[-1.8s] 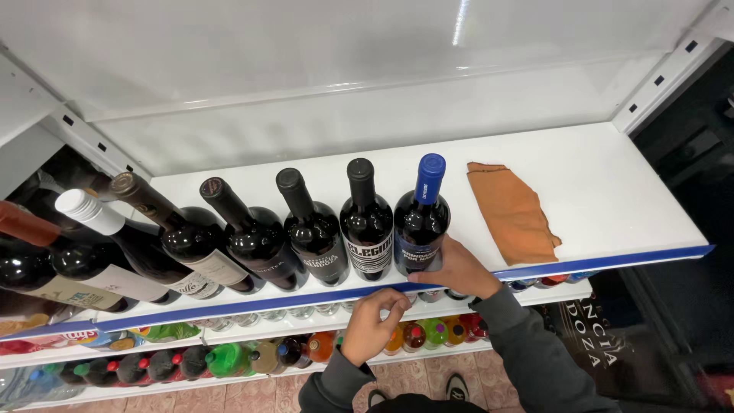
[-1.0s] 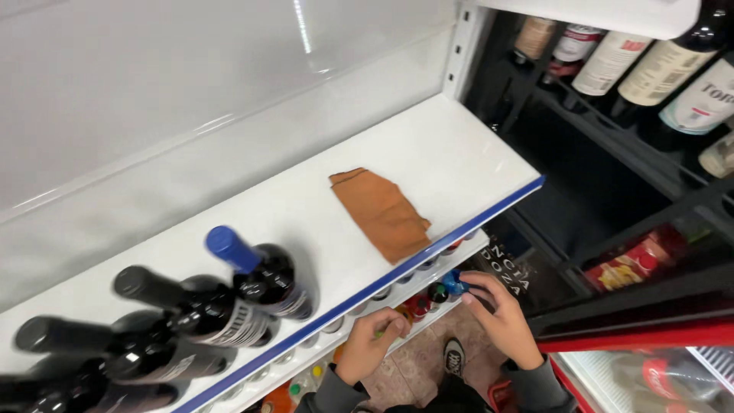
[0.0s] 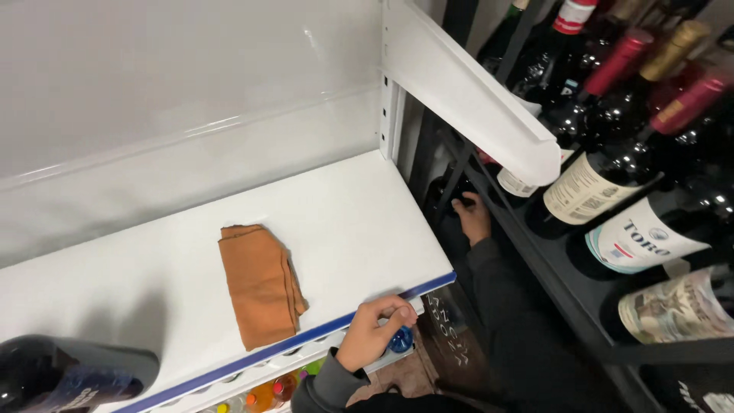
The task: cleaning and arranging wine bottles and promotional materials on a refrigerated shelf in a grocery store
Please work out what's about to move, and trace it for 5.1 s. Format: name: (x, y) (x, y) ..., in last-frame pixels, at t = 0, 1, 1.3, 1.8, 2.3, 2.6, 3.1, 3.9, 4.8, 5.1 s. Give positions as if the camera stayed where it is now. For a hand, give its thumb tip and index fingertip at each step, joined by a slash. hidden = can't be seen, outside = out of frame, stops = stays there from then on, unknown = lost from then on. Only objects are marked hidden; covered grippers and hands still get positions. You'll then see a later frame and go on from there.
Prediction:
orange cleaning cloth: (262, 286) (262, 286) (262, 286) (262, 286) (262, 286) (262, 286) (242, 280) (250, 384) outside (245, 390)
Trumpeter wine bottle with dark blue label: (445, 197) (465, 207) (475, 234) (499, 294) (473, 342) (375, 358) outside outside outside hidden
left hand: (409, 310)/(417, 318) (410, 301)/(417, 313) (418, 302)/(425, 315) (461, 353)/(450, 291) (443, 397)/(467, 319) (388, 392)/(407, 315) outside/(297, 367) outside/(262, 351) (300, 384)/(292, 321) outside/(212, 314)
right hand: (455, 200)/(461, 195) (457, 210)/(453, 210) (470, 228)/(466, 233) (490, 287)/(489, 290) (471, 271)/(470, 298) (387, 244)/(395, 277) (245, 321)/(253, 301) (239, 360)/(249, 337) (252, 370)/(267, 283) (240, 359)/(234, 277)

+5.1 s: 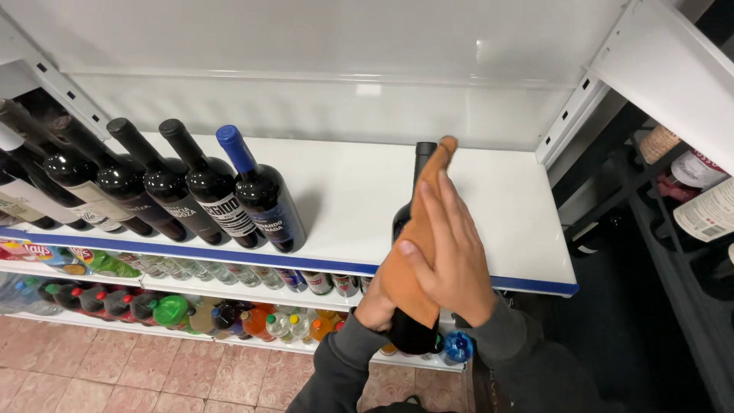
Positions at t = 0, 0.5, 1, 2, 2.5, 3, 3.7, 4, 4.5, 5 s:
orange cleaning cloth: (413, 258) (424, 224) (415, 294) (443, 265) (445, 267) (454, 236) (495, 209) stops
Trumpeter wine bottle with dark blue label: (415, 252) (427, 236) (401, 204) (424, 225) (416, 234) (393, 215) (408, 251) (374, 236) (338, 199) (313, 198)
left hand: (420, 268)/(438, 182) (442, 255)/(439, 212) (423, 237)/(411, 210) (419, 136)/(405, 181) (377, 154)/(367, 202) (373, 159)/(360, 209) (461, 255)/(413, 271) (409, 226)/(404, 192) (319, 271)/(321, 251) (308, 279)/(314, 274)
right hand: (403, 244)/(422, 184) (397, 260)/(386, 218) (417, 282)/(450, 235) (408, 280)/(452, 205) (420, 290)/(442, 215) (455, 250)/(461, 220) (383, 283)/(383, 232) (357, 271)/(367, 231) (322, 232)/(351, 205) (303, 230)/(336, 199)

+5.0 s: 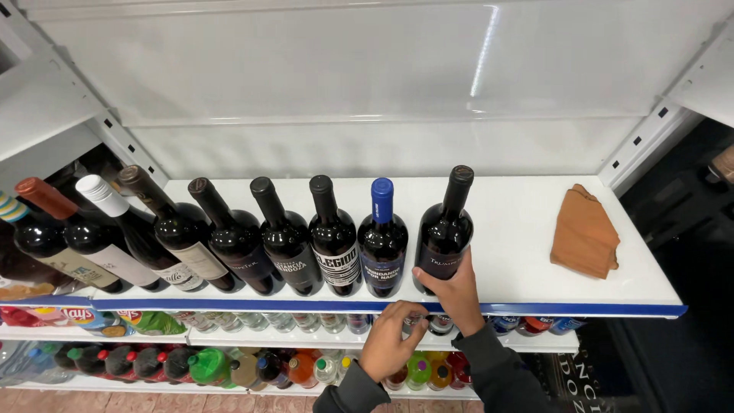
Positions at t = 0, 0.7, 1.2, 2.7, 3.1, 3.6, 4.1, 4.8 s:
Trumpeter wine bottle with dark blue label: (444, 239) (438, 242) (434, 244) (434, 244) (429, 241) stops
left hand: (426, 321)/(427, 315) (419, 325)/(424, 324) (419, 323)/(423, 324) (418, 322)/(422, 323) (425, 322)/(429, 325) (522, 342)/(527, 347) (647, 325)/(651, 333) (667, 291)/(671, 300)
right hand: (417, 270)/(441, 236) (415, 279)/(439, 244) (414, 289)/(431, 255) (413, 290)/(433, 256) (438, 300)/(466, 253) (582, 349)/(584, 333) (682, 314)/(670, 312) (653, 225)/(655, 229)

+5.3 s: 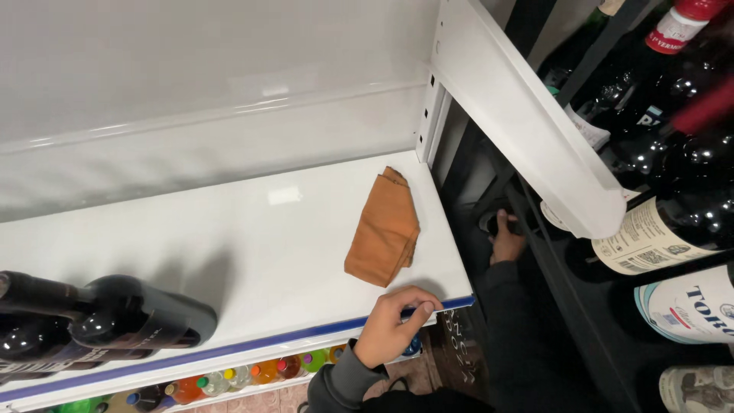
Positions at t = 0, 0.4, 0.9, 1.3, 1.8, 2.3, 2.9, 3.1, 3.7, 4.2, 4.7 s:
orange cleaning cloth: (383, 228) (383, 228) (383, 228) (383, 228) (383, 228) (370, 237) (221, 341) (182, 370) (179, 392) (257, 385) (259, 392)
wine bottle with white cross label: (495, 223) (503, 251) (501, 345) outside outside (262, 403) outside (248, 412) (240, 389) (209, 342) (215, 352)
left hand: (433, 302)/(442, 310) (433, 304)/(441, 311) (438, 362)/(446, 343) outside/(414, 379) outside/(275, 385) outside/(258, 373) outside/(260, 379) outside/(246, 373) outside/(221, 373) (186, 412)/(189, 336) outside/(193, 343)
right hand: (502, 210)/(504, 217) (504, 249)/(502, 255) (499, 350)/(489, 365) outside (291, 352)/(288, 303) (365, 248)/(372, 236) (242, 367)/(257, 309) (199, 411)/(208, 330) outside/(200, 330) outside/(286, 372) outside/(259, 357)

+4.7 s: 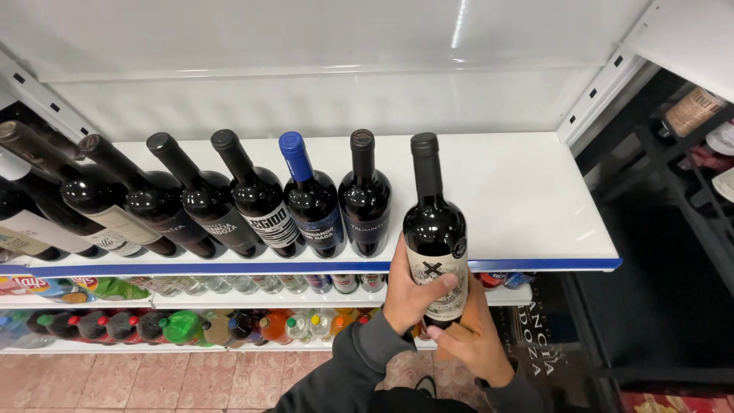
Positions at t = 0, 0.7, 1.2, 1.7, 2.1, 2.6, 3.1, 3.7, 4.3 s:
orange cleaning cloth: (461, 284) (465, 292) (457, 289) (476, 279) (500, 304) (510, 302) (505, 248) (545, 199) (514, 222)
wine bottle with white cross label: (435, 243) (424, 262) (422, 279) (429, 263) (469, 290) (516, 311) (517, 271) (531, 259) (515, 257)
left hand: (456, 275)/(436, 225) (418, 198)/(402, 242) (434, 222)/(407, 271) (383, 202)/(372, 252) (444, 232)/(418, 275) (473, 257)/(436, 300) (484, 252)/(450, 295) (492, 244)/(457, 286) (596, 262)/(529, 273)
right hand: (427, 321)/(454, 260) (432, 318)/(454, 249) (417, 313)/(433, 232) (428, 317)/(455, 305) (517, 267)/(442, 275) (482, 271)/(452, 286) (535, 225)/(490, 227) (536, 236)/(547, 181) (470, 307)/(479, 282)

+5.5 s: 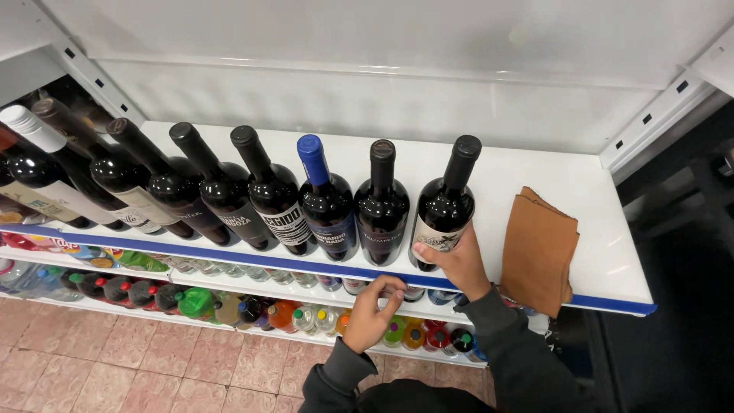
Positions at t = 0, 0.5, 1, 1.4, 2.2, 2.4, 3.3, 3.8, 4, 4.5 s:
orange cleaning cloth: (538, 251) (538, 251) (538, 251) (538, 251) (538, 251) (538, 251) (538, 251) (579, 245) (619, 255) outside
wine bottle with white cross label: (445, 213) (439, 219) (441, 223) (441, 222) (430, 227) (430, 227) (430, 227) (430, 227) (430, 227) hidden
left hand: (401, 291)/(405, 291) (387, 283)/(393, 285) (382, 276)/(388, 286) (382, 275)/(388, 287) (403, 292)/(384, 310) (425, 305)/(408, 322) (520, 331)/(514, 336) (567, 309)/(582, 281) (610, 325)/(623, 287) outside
right hand: (416, 246)/(436, 208) (410, 251)/(429, 217) (409, 259)/(428, 227) (409, 259)/(425, 232) (437, 277)/(468, 238) (479, 302)/(501, 281) (548, 402)/(540, 396) (621, 390)/(608, 384) (658, 406)/(640, 399) outside

